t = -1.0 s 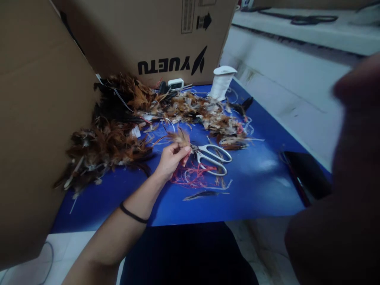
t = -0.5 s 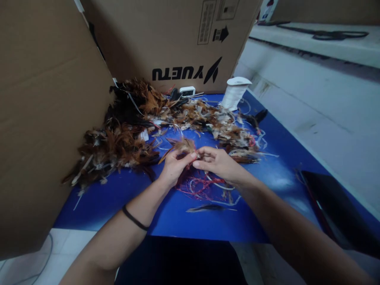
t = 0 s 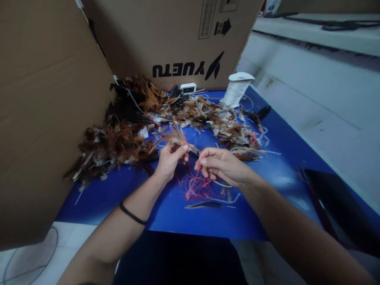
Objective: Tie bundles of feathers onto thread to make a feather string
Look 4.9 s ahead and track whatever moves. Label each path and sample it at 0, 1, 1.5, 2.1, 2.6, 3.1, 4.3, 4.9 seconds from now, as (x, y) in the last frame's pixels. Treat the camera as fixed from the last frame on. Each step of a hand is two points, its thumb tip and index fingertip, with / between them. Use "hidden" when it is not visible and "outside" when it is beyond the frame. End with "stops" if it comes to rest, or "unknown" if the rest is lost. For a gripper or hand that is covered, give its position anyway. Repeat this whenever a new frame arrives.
small brown feather bundle: (177, 138) (102, 154) hidden hidden hidden hidden hidden hidden
red string strand: (198, 165) (206, 159) (210, 147) (224, 139) (255, 120) (287, 115) (310, 102) (334, 102)
tangle of red thread: (197, 187) (197, 187) (197, 187) (204, 174) (180, 154) (167, 140) outside (248, 92)
left hand: (189, 146)/(191, 147) (117, 163)/(115, 161) (149, 168)/(151, 164) (208, 155)/(206, 160) (182, 140)/(180, 143) (158, 134)/(159, 136) outside unknown
right hand: (199, 163)/(202, 163) (209, 152)/(212, 149) (219, 142)/(224, 141) (259, 121)/(260, 121) (316, 115)/(319, 116) (357, 124)/(353, 122) (346, 111)/(354, 112) (378, 109)/(379, 112)

